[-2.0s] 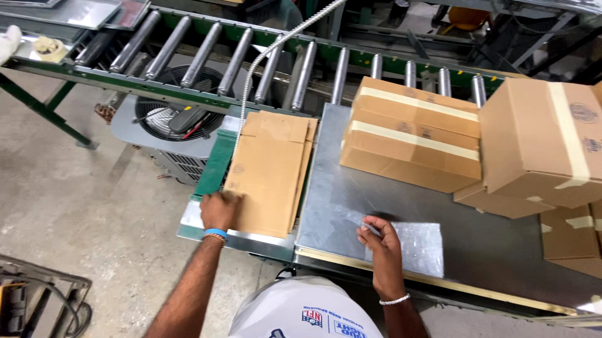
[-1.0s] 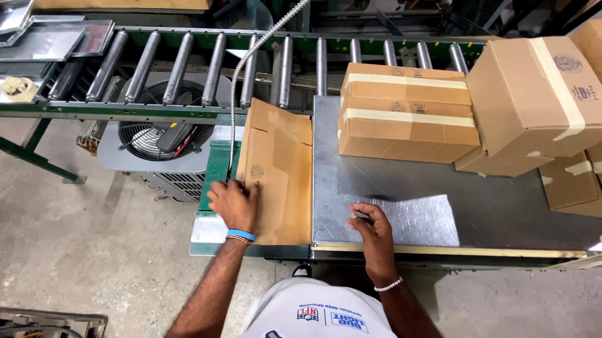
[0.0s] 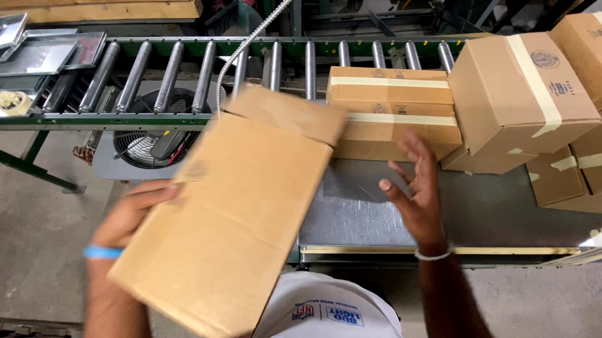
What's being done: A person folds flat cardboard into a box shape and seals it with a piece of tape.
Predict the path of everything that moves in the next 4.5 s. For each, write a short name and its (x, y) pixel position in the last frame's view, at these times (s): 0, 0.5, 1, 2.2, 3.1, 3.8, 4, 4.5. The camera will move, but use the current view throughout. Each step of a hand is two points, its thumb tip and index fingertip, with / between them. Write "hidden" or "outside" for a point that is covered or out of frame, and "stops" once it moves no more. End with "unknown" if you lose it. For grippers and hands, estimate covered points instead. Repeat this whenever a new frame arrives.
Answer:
brown cardboard box: (235, 211) (292, 221) (266, 243) (449, 202) (480, 193) (468, 202) (465, 200) (475, 202)
left hand: (177, 186)/(188, 188) (246, 187)/(253, 182) (231, 203)/(240, 204) (361, 169)/(335, 164) (414, 194)/(382, 173) (387, 187)/(369, 154) (388, 187)/(375, 169) (407, 217)/(391, 175)
right hand: (384, 180)/(413, 136) (403, 206)/(408, 171) (376, 231)/(366, 201) (528, 232)/(517, 234) (515, 199)/(537, 166) (502, 192)/(527, 162) (504, 190)/(516, 176) (516, 197)/(523, 180)

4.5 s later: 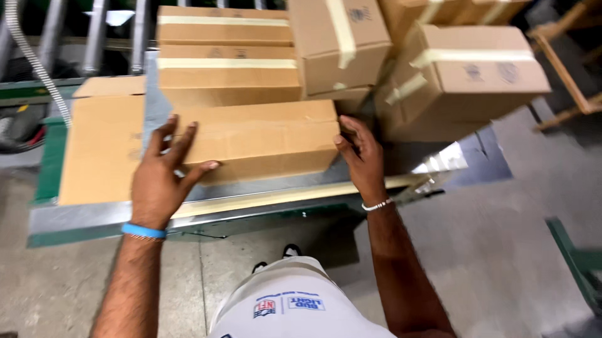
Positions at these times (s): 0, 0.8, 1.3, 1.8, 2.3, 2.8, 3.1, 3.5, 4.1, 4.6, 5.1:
masking tape strip: hidden (419, 183) (418, 184) (417, 183) (421, 189) (413, 219) (399, 254) (321, 243) (270, 155) (276, 145) (267, 141)
left hand: (220, 168)/(199, 125) (218, 165)/(199, 126) (223, 164)/(199, 125) (222, 164)/(197, 125) (222, 163)/(198, 125) (223, 162)/(200, 123) (222, 161)/(199, 123) (222, 161)/(197, 121) (222, 163)/(197, 123) (288, 158)/(275, 139) (226, 188)/(222, 180)
right hand: (335, 137)/(344, 119) (436, 166)/(430, 154) (434, 164)/(430, 154) (429, 158)/(427, 153) (445, 178)/(443, 179) (435, 235)/(432, 236) (442, 245)/(438, 247) (337, 214)/(338, 223) (292, 96)/(291, 97) (297, 93)/(295, 92) (318, 82)/(313, 83)

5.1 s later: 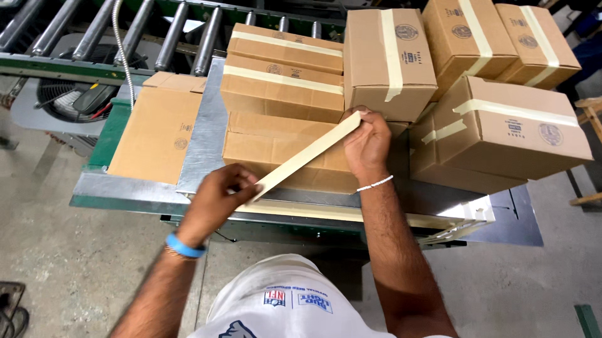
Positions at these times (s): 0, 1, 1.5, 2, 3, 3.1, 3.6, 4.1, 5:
masking tape strip: (306, 156) (295, 130) (304, 131) (306, 134) (317, 132) (322, 130) (312, 143) (308, 146) (300, 146)
left hand: (260, 190)/(258, 182) (214, 130)/(215, 128) (229, 131)/(230, 129) (232, 134)/(232, 133) (251, 148)/(251, 123) (249, 149)/(249, 125) (248, 147)/(250, 124) (249, 147)/(251, 125) (352, 186)/(345, 145)
right hand: (363, 112)/(358, 113) (388, 117)/(388, 119) (397, 118)/(392, 121) (396, 118)/(391, 122) (416, 121)/(411, 130) (425, 125)/(427, 127) (404, 146)/(408, 154) (385, 154)/(392, 161) (377, 164)/(379, 168)

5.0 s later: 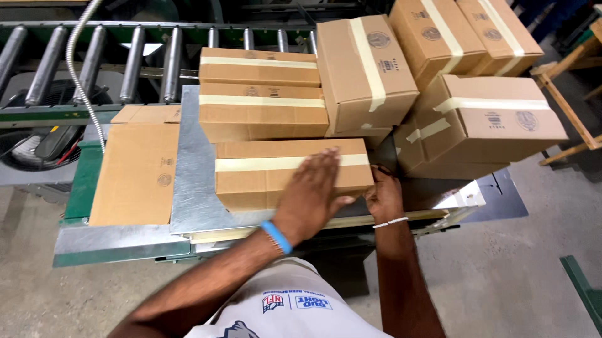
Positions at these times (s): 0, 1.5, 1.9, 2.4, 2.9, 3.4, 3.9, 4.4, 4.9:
brown cardboard box: (292, 174) (288, 181) (268, 203) (269, 207) (262, 203) (265, 202) (270, 194) (269, 190) (269, 189)
masking tape strip: (292, 163) (285, 175) hidden hidden hidden hidden hidden hidden hidden
left hand: (355, 201)/(340, 159) (198, 177)/(207, 172) (127, 211)/(177, 207) (190, 224)/(175, 211) (201, 212)/(175, 180) (215, 229)/(210, 197) (221, 218)/(201, 184) (214, 195)/(175, 156) (232, 204)/(223, 180)
right hand: (368, 166)/(371, 170) (376, 164)/(363, 169) (372, 200)/(352, 195) (351, 211)/(354, 206) (315, 209)/(316, 180) (302, 224)/(317, 178) (297, 207)/(331, 154) (303, 196)/(328, 149) (311, 187)/(320, 176)

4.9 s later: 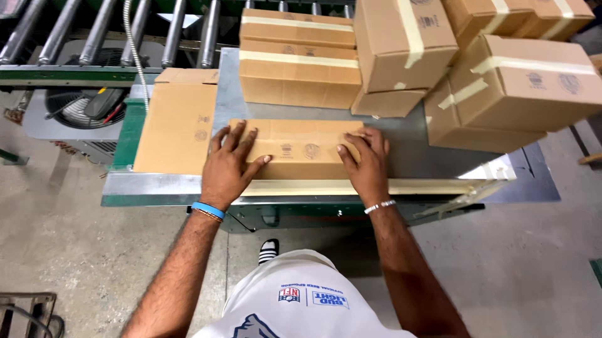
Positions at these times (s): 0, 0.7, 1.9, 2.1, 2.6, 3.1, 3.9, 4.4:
masking tape strip: hidden (467, 198) (465, 195) (465, 198) (473, 217) (462, 264) (306, 193) (297, 148)
left hand: (262, 156)/(255, 134) (264, 163)/(254, 132) (261, 163)/(251, 133) (260, 162)/(251, 133) (260, 160)/(252, 132) (258, 159)/(251, 132) (265, 162)/(252, 131) (284, 146)/(266, 132)
right hand: (337, 147)/(346, 138) (490, 175)/(501, 163) (481, 173)/(485, 168) (485, 172)/(486, 172) (494, 227)/(496, 228) (498, 260)/(500, 262) (321, 159)/(328, 153) (321, 113)/(328, 115)

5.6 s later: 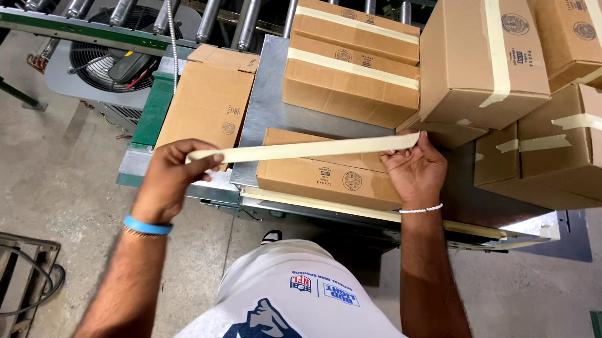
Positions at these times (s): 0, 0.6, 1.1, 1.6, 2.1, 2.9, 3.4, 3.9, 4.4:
masking tape strip: (306, 149) (325, 158) (325, 159) (326, 157) (326, 157) (330, 158) (358, 156) (344, 164) (335, 164)
left hand: (223, 164)/(223, 154) (264, 145)/(266, 142) (266, 144)/(263, 135) (264, 145)/(257, 142) (256, 137)/(254, 144) (269, 155)/(267, 123) (281, 172)/(283, 143) (280, 172)/(281, 144) (284, 175)/(286, 146)
right hand: (422, 133)/(419, 140) (418, 133)/(416, 140) (415, 131)/(415, 138) (413, 131)/(413, 137) (411, 133)/(412, 137) (413, 134)/(414, 141) (474, 163)/(473, 171) (444, 179)/(447, 189) (408, 181)/(412, 189)

